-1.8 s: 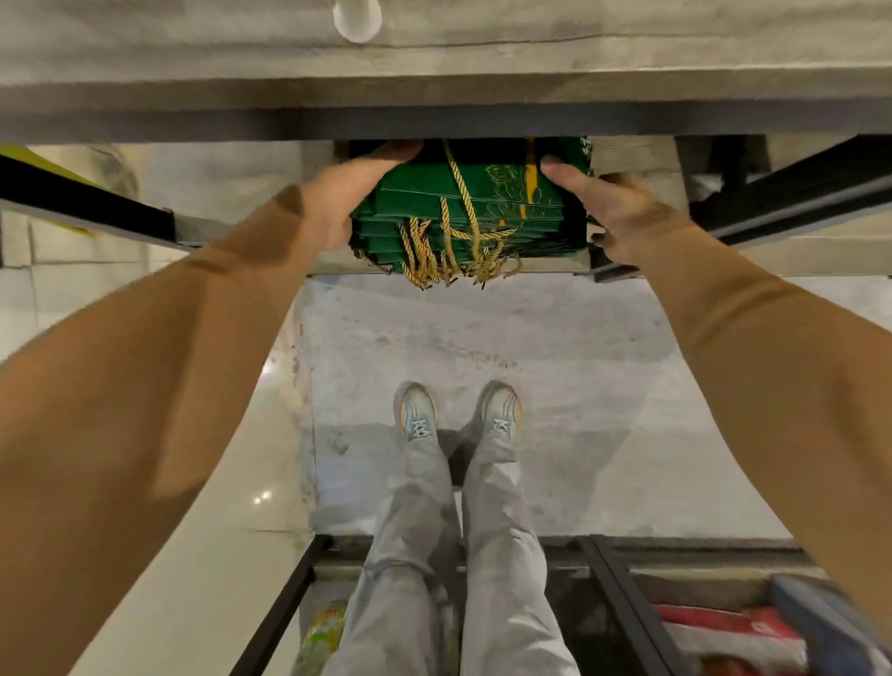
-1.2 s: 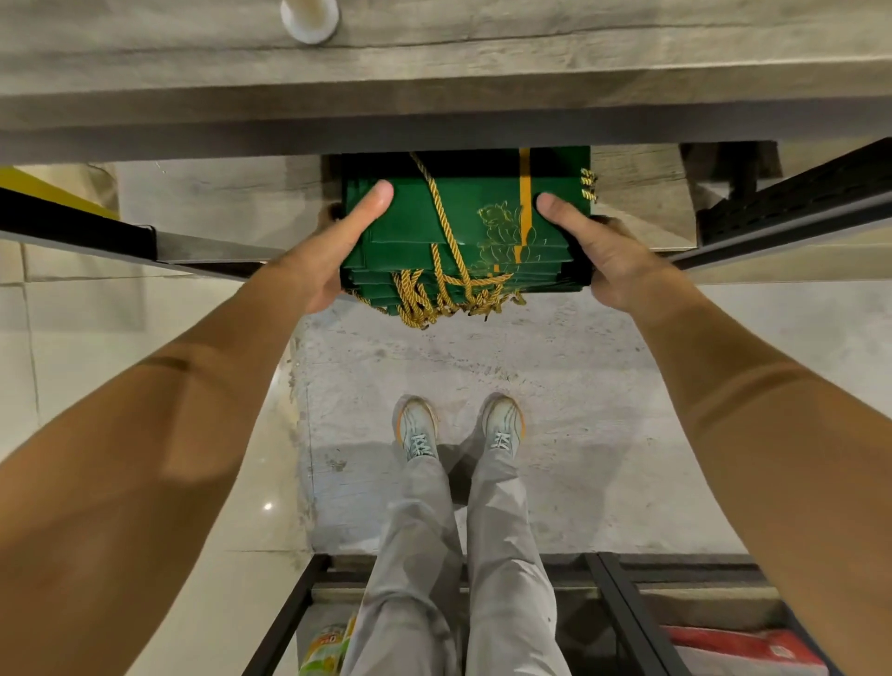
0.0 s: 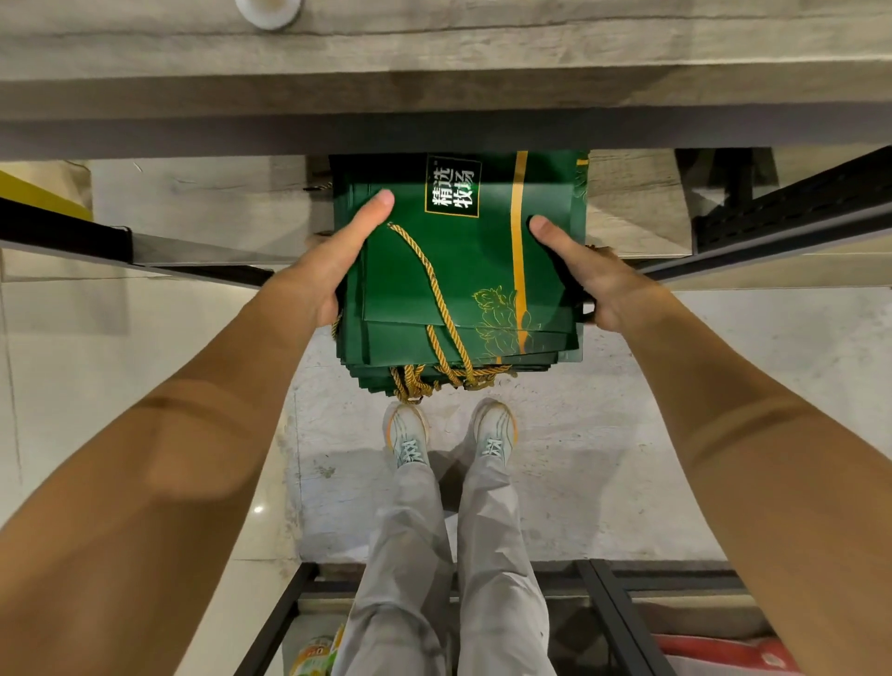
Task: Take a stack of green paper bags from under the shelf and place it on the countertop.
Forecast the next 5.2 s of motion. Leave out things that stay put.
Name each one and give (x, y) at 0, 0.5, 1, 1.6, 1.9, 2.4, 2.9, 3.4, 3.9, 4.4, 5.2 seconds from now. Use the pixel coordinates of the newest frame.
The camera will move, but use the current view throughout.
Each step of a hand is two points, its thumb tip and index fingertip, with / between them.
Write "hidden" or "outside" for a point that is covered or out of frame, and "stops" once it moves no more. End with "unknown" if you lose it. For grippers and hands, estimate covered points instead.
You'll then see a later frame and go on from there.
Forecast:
stack of green paper bags: (460, 254) (412, 347) outside hidden hidden hidden hidden hidden outside outside outside
green paper bag with gold handles: (464, 230) (393, 320) outside hidden hidden hidden hidden hidden hidden hidden hidden
left hand: (404, 198)/(396, 235) (330, 362)/(353, 379) outside unknown
right hand: (529, 216)/(544, 242) (475, 329)/(498, 308) outside/(65, 525) unknown

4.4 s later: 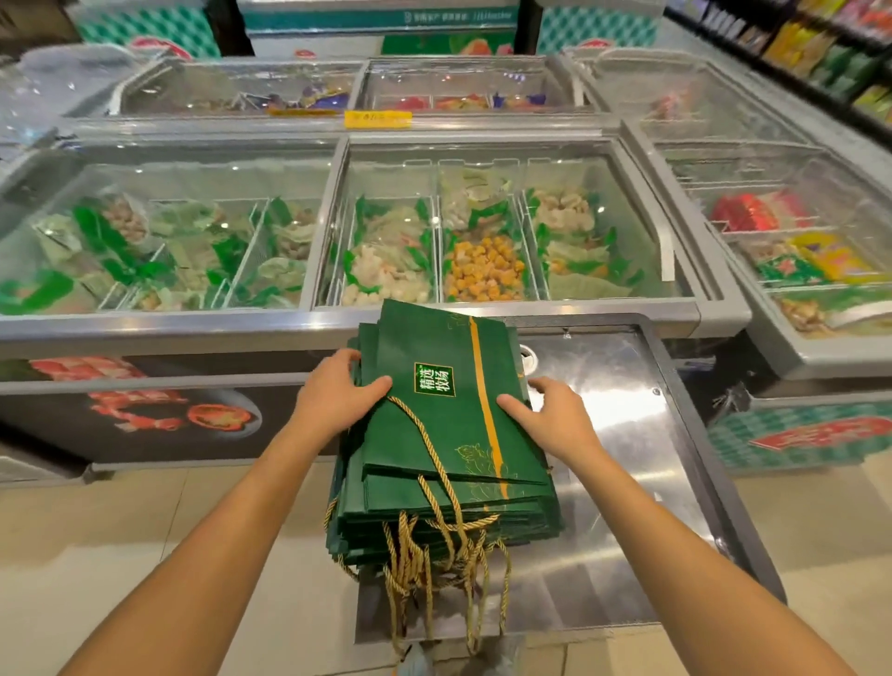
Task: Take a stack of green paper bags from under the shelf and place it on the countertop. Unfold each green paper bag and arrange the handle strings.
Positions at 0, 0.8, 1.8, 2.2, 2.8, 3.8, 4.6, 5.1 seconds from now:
stack of green paper bags: (442, 449) (460, 542) stops
green paper bag with gold handles: (446, 390) (477, 406) (656, 483) (707, 542) (679, 521) (693, 563) (676, 572) (680, 572)
left hand: (393, 372)/(364, 352) (496, 421)/(477, 378) (594, 571)/(578, 529) (633, 572)/(630, 546) (665, 594)/(654, 565) (652, 614)/(636, 557) stops
right hand: (503, 394)/(519, 383) (548, 388)/(544, 397) (732, 516)/(730, 506) (806, 533)/(761, 510) (743, 583)/(735, 556) (797, 599)/(783, 577) (696, 526)/(700, 488) (664, 590)/(697, 596)

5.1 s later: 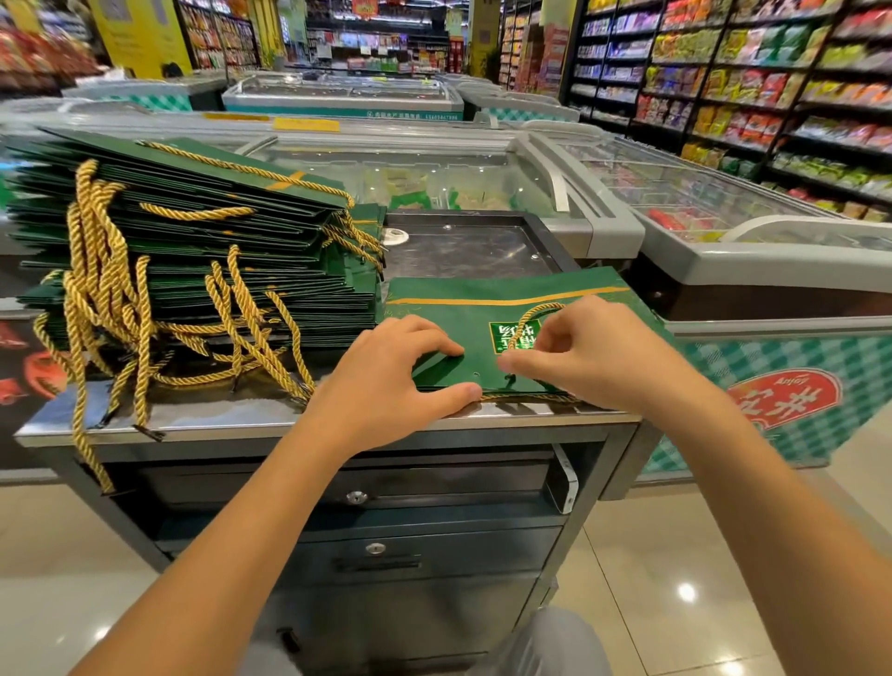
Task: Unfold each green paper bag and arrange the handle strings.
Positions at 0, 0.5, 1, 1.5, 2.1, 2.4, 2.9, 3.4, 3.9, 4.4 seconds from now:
left hand: (481, 384)/(467, 351) (480, 386)/(465, 351) (463, 370)/(461, 358) (453, 347)/(455, 363) (428, 364)/(442, 364) (455, 358)/(445, 357) (455, 369)/(452, 380) (433, 384)/(432, 364) (424, 351)/(437, 340) (418, 351)/(441, 340)
right hand: (495, 356)/(547, 376) (499, 368)/(493, 370) (493, 353)/(476, 359) (489, 347)/(459, 347) (494, 352)/(467, 305) (493, 345)/(462, 299) (486, 356)/(457, 320) (500, 367)/(485, 322) (500, 348)/(478, 332) (514, 277)/(511, 282)

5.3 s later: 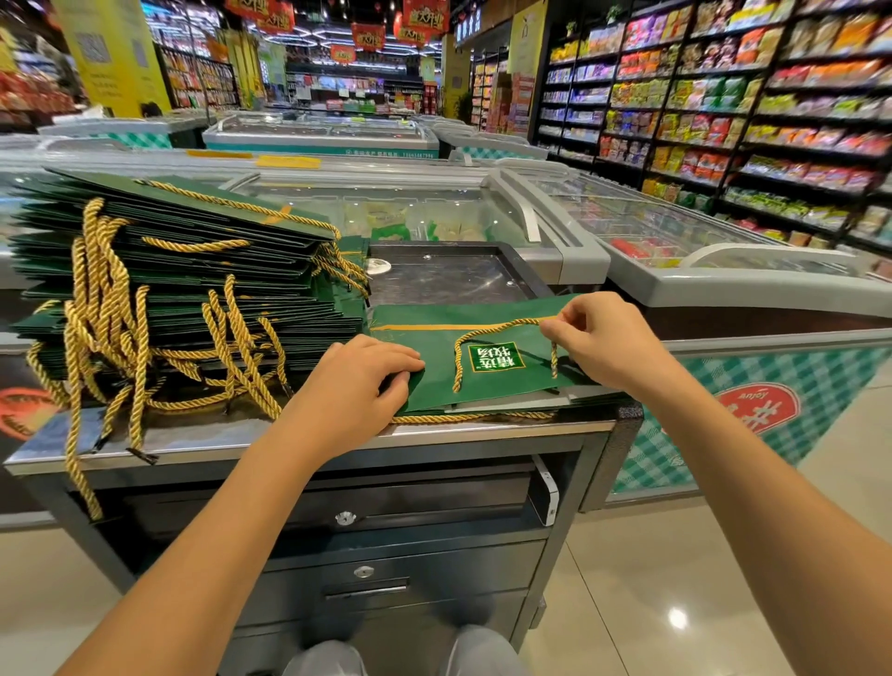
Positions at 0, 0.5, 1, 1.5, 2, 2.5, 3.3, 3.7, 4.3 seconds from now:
green paper bag with gold handles: (488, 354) (500, 347) (469, 237) (469, 288) (539, 341) (509, 356) (503, 356) (504, 356) (512, 370)
left hand: (404, 371)/(427, 359) (440, 372)/(465, 350) (458, 230)/(458, 249) (449, 297)/(468, 310) (481, 380)/(479, 364) (426, 337)/(436, 322) (458, 379)/(472, 373) (460, 371)/(472, 377) (420, 396)/(424, 384)
right hand: (536, 320)/(560, 347) (613, 334)/(634, 307) (581, 191)/(585, 169) (575, 325)/(628, 286) (619, 343)/(669, 316) (520, 380)/(528, 388) (482, 327)/(477, 342) (477, 354)/(469, 351) (472, 370)/(476, 376)

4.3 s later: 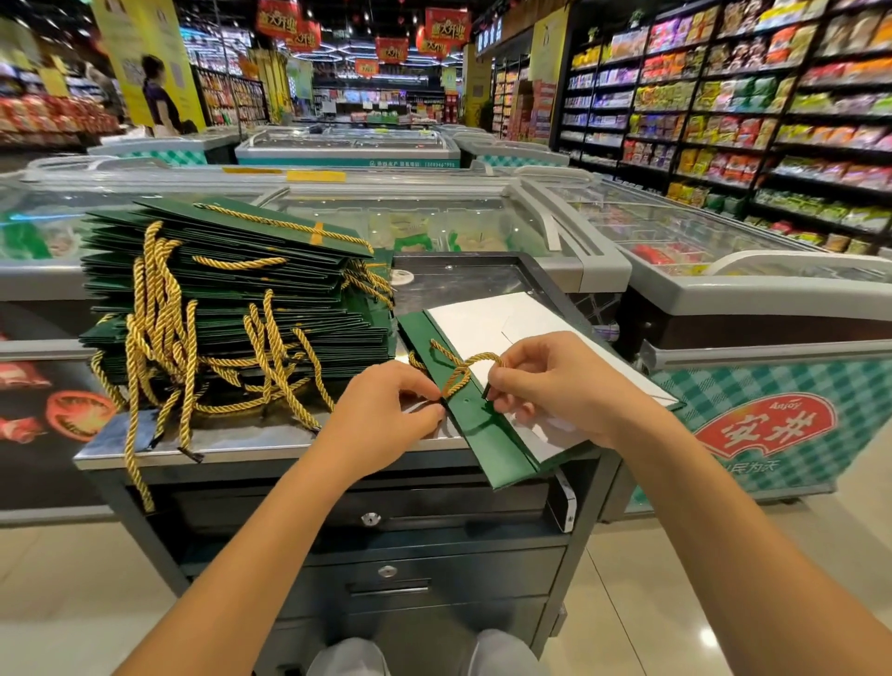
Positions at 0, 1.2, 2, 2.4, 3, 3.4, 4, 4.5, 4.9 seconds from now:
green paper bag with gold handles: (530, 379) (511, 374) (512, 378) (513, 382) (515, 379) (519, 377) (528, 372) (543, 381) (567, 196)
left hand: (441, 403)/(445, 392) (469, 401)/(464, 360) (452, 399)/(452, 411) (482, 411)/(452, 367) (480, 415)/(450, 363) (477, 412)/(454, 360) (471, 407)/(449, 356) (430, 369)/(436, 341) (428, 235)/(423, 201)
right hand: (491, 378)/(495, 384) (457, 375)/(473, 386) (490, 364)/(486, 381) (480, 382)/(482, 384) (530, 342)/(529, 336) (521, 338)/(519, 326) (568, 337)/(593, 347) (599, 348)/(601, 332) (681, 198)/(680, 191)

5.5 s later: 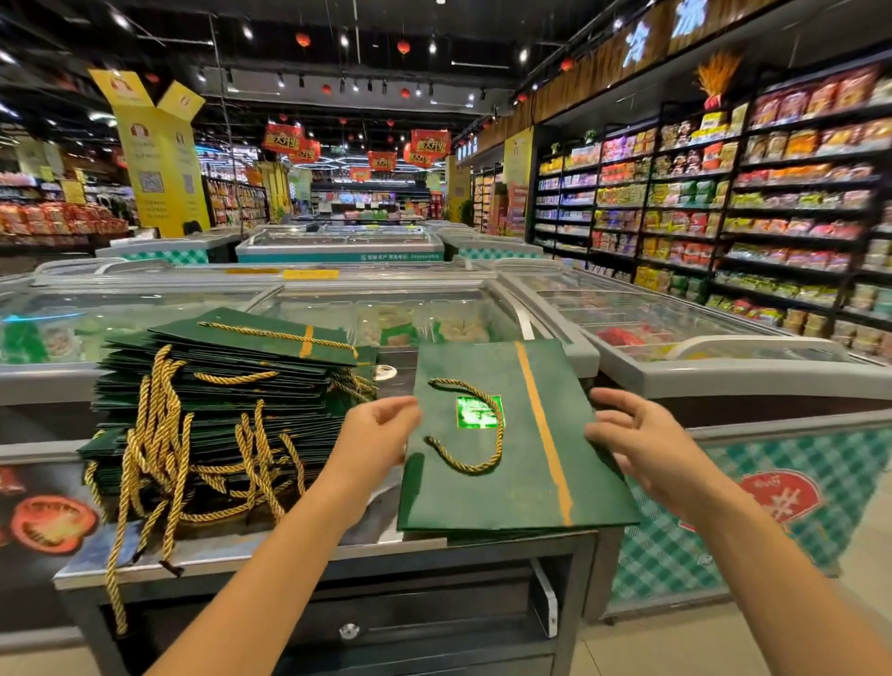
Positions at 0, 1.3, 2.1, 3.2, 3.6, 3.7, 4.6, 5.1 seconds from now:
green paper bag with gold handles: (509, 435) (456, 385) (437, 377) stops
green paper bag with gold handles: (258, 334) (258, 334) (267, 339) (471, 421) (486, 467) (486, 469) (489, 503) (494, 503)
left hand: (423, 421)/(425, 404) (448, 397)/(429, 382) (290, 307)/(292, 308) (380, 475)/(394, 447) (381, 553)/(396, 525) (380, 556)/(393, 527) (401, 597)/(406, 570) (406, 445)/(398, 426)
right hand: (585, 433)/(580, 402) (465, 400)/(467, 380) (372, 350)/(377, 379) (566, 466)/(571, 476) (568, 483)/(585, 488) (562, 448)/(571, 436) (459, 400)/(464, 402) (440, 452)/(439, 435)

